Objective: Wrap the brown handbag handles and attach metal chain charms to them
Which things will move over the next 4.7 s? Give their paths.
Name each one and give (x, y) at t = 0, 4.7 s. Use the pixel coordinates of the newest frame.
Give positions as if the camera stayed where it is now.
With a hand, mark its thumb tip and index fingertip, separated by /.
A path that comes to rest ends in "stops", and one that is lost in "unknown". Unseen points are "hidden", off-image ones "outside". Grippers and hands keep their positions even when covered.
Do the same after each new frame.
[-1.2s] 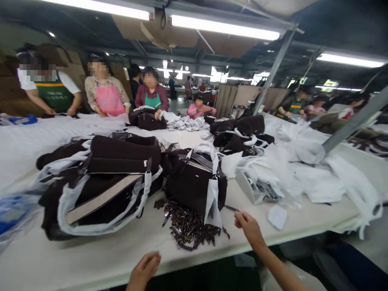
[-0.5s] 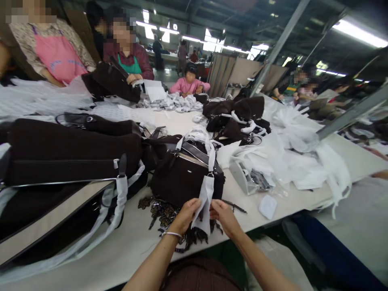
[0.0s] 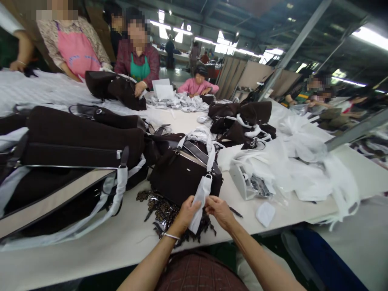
brown handbag: (184, 174) (187, 182)
left hand: (201, 202)/(200, 203) (198, 220)/(193, 218)
right hand: (207, 197)/(205, 201) (253, 204)/(260, 207)

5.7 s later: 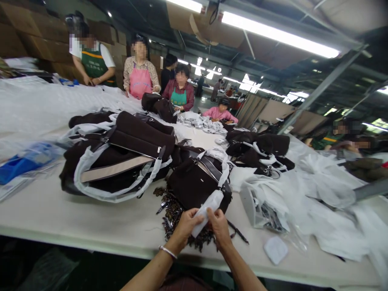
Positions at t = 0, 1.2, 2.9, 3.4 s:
white handle wrapping strip: (207, 210) (206, 200) (203, 198) (205, 200)
left hand: (205, 218)/(205, 215) (195, 214)/(197, 198) (194, 207)/(193, 207) (194, 211)/(194, 208)
right hand: (208, 208)/(210, 215) (205, 199)/(198, 202) (264, 225)/(265, 232) (200, 201)/(203, 199)

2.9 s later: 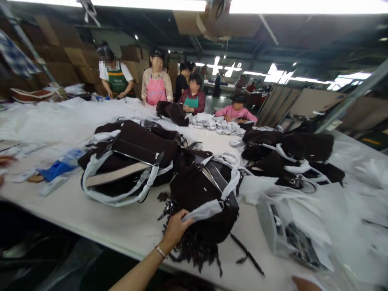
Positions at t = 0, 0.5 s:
brown handbag: (203, 198) (195, 191)
right hand: (287, 259)/(289, 269) (193, 218)/(200, 215)

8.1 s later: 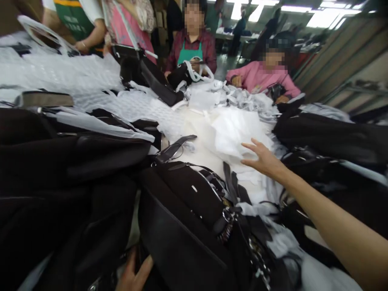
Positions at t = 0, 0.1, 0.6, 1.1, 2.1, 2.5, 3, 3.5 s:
brown handbag: (185, 222) (185, 222) (191, 233) (199, 239) (196, 196) (209, 207) (244, 0) (199, 116)
white foam wrapping sheet: (235, 133) (248, 131) (248, 131) (248, 131) (248, 131) hidden hidden hidden
left hand: (149, 256)/(142, 236) (155, 272)/(138, 238) (204, 249)/(197, 242) outside (185, 233)/(167, 193) (195, 277)/(191, 264) unknown
right hand: (245, 162)/(244, 147) (283, 200)/(280, 201) outside outside (270, 273)/(261, 263) (293, 283)/(268, 247) outside (216, 135)/(216, 133)

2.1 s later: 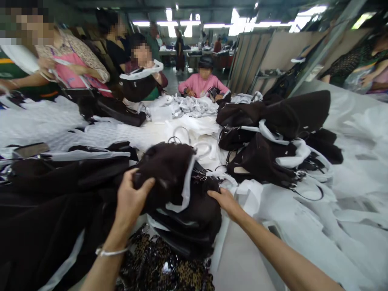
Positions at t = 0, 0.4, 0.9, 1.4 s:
brown handbag: (167, 174) (177, 177) (150, 73) (162, 127)
left hand: (154, 179)/(142, 169) (161, 191)/(163, 194) (122, 58)/(120, 58) (155, 132)/(156, 126)
right hand: (209, 190)/(209, 192) (197, 177)/(195, 174) (166, 68)/(163, 61) (173, 136)/(173, 134)

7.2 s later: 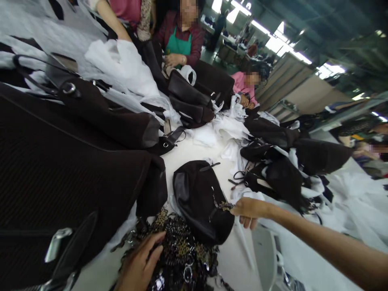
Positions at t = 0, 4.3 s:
brown handbag: (199, 200) (179, 118)
metal chain charm: (221, 206) (188, 108)

